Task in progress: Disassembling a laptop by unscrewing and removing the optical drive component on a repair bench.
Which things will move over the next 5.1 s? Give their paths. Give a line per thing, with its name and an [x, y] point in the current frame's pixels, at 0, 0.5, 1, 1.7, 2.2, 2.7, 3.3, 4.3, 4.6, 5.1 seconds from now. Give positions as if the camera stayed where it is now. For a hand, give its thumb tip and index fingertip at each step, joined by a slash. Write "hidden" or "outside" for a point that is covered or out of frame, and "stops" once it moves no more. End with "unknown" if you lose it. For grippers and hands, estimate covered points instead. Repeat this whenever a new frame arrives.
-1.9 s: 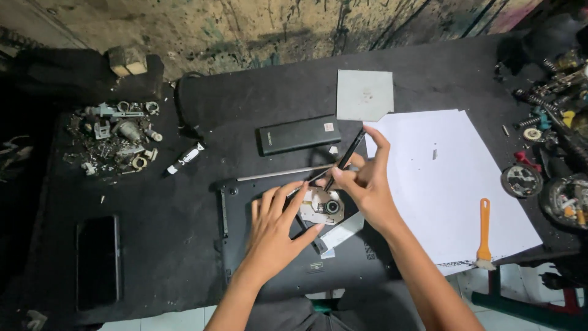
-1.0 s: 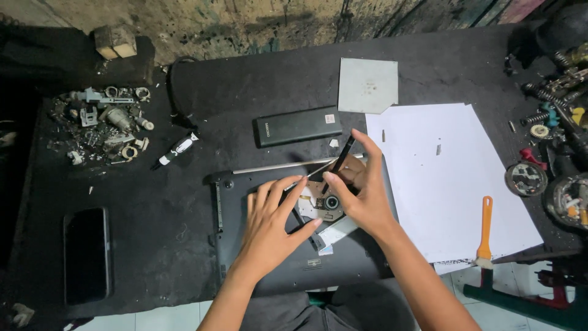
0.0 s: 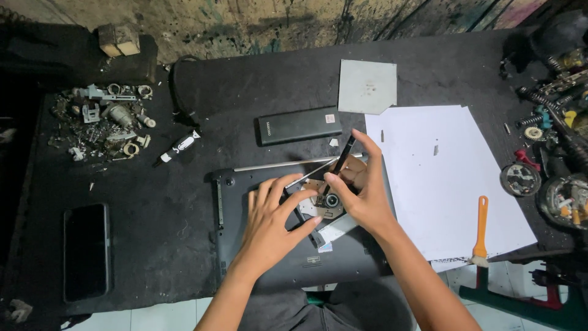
black precision screwdriver: [339, 164] [367, 164] [374, 203] [411, 216] [404, 208] stops
laptop optical drive: [327, 202] [328, 202] [326, 200] [327, 203] [328, 203] [323, 205] [314, 220] [332, 206] stops
left hand: [318, 219]/[317, 198] [318, 219]/[316, 209] [318, 219]/[315, 210] [318, 222]/[320, 201] [331, 255]/[320, 183] [322, 248]/[304, 190] [258, 194]/[300, 158] [215, 210]/[275, 161] [242, 210]/[308, 163] [253, 215]/[311, 165]
right hand: [328, 175]/[350, 133] [344, 172]/[393, 150] [359, 201]/[361, 198] [404, 203]/[417, 229] [397, 203]/[416, 213] [345, 231]/[343, 218] [372, 232]/[344, 228] [355, 239]/[364, 237] [349, 276]/[335, 257] [361, 258]/[322, 248]

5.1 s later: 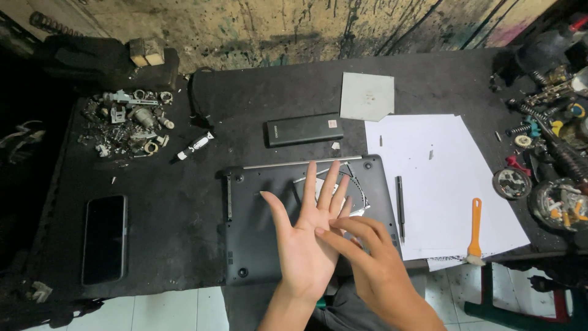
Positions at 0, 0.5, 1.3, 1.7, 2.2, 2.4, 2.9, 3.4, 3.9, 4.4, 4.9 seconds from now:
laptop optical drive: [332, 198] [332, 198] [332, 198] [332, 198] [328, 195] [328, 195] [331, 182] stops
left hand: [262, 196]/[314, 156] [260, 194]/[310, 158] [276, 194]/[293, 163] [305, 197]/[313, 185] [321, 217]/[324, 191] [321, 215]/[323, 198] [324, 223]/[323, 197] [319, 217]/[315, 184] [317, 213]/[313, 185] stops
right hand: [358, 241]/[322, 230] [352, 248]/[333, 223] [335, 249]/[321, 223] [351, 253]/[341, 208] [361, 228]/[350, 197] [359, 213]/[341, 188] [345, 213]/[330, 183] [346, 214]/[328, 185] [344, 215]/[326, 187] [342, 215]/[325, 189] [346, 217]/[327, 193]

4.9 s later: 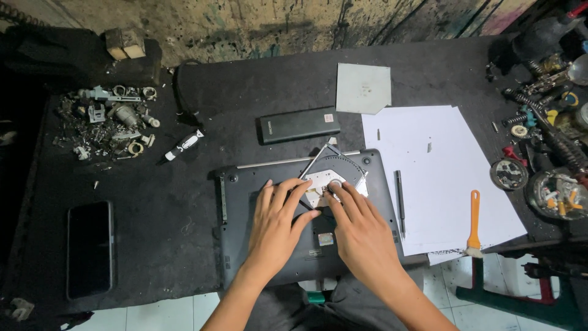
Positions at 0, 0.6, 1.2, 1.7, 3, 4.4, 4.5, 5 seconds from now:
black precision screwdriver: [401, 203] [401, 203] [413, 182] [357, 166] [349, 172] stops
left hand: [315, 210]/[310, 183] [314, 212]/[324, 189] [313, 212]/[324, 192] [313, 211]/[320, 193] stops
right hand: [347, 216]/[327, 193] [400, 196]/[404, 193] [414, 187]/[412, 195] [353, 169]/[349, 168] [341, 178]/[344, 176] stops

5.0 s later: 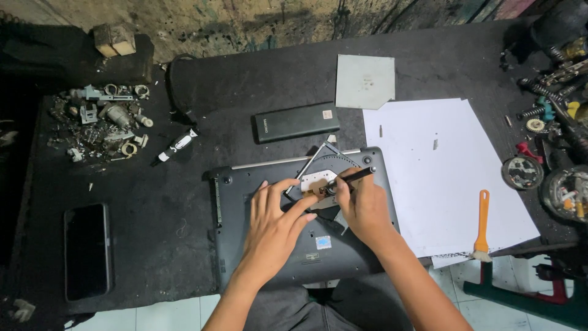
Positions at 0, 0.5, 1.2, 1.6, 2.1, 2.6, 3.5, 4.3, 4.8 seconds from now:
black precision screwdriver: [350, 178] [347, 179] [349, 179] [347, 179] [346, 179] [348, 178] [362, 173] [391, 172] [432, 190]
laptop optical drive: [323, 188] [323, 188] [323, 188] [323, 188] [323, 188] [323, 188] [323, 188] [327, 190] [332, 202]
left hand: [310, 215]/[315, 198] [310, 215]/[316, 198] [310, 214]/[316, 198] [311, 215]/[315, 198] [311, 215]/[315, 198] [311, 215]/[316, 197] [321, 222]/[317, 194] [323, 225]/[314, 182] [321, 225]/[314, 186]
right hand: [341, 184]/[343, 178] [339, 184]/[341, 179] [341, 184]/[343, 178] [338, 184]/[341, 180] [338, 184]/[341, 180] [340, 184]/[342, 178] [351, 177]/[353, 173] [380, 172]/[378, 169] [427, 196]/[426, 192]

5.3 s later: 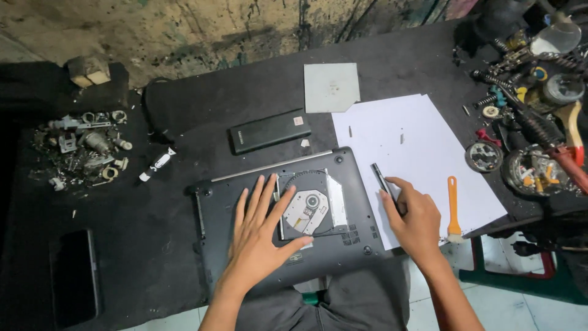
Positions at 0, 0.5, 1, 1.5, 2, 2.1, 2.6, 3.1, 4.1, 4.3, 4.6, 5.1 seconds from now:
black precision screwdriver: [386, 190] [378, 194] [378, 194] [378, 194] [375, 196] [379, 190] [354, 208] [343, 208] [338, 205] [336, 215] [327, 219] [326, 220]
right hand: [384, 195]/[388, 182] [396, 195]/[394, 190] [386, 196]/[386, 194] [386, 196]/[385, 196] [376, 204]/[391, 200] [382, 199]/[392, 199] [344, 210]/[345, 208] [334, 213]/[337, 206] [329, 212]/[334, 206] [328, 221]/[329, 214] [320, 226]/[325, 216] [318, 225]/[325, 218]

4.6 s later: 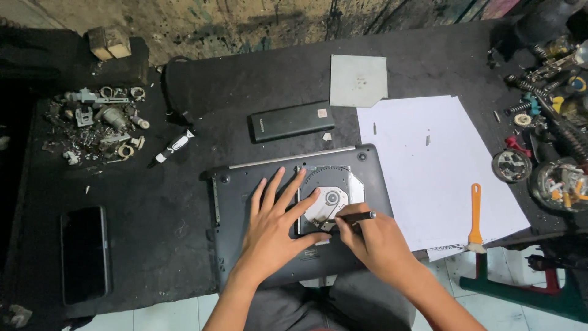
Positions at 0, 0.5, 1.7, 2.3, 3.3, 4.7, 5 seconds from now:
black precision screwdriver: [350, 218] [350, 219] [345, 218] [343, 219] [341, 220] [383, 185] [384, 187]
right hand: [340, 224]/[346, 214] [338, 223]/[346, 217] [335, 220]/[344, 216] [332, 220]/[344, 217] [333, 218]/[344, 216] [374, 182]/[367, 186] [371, 182]/[363, 204]

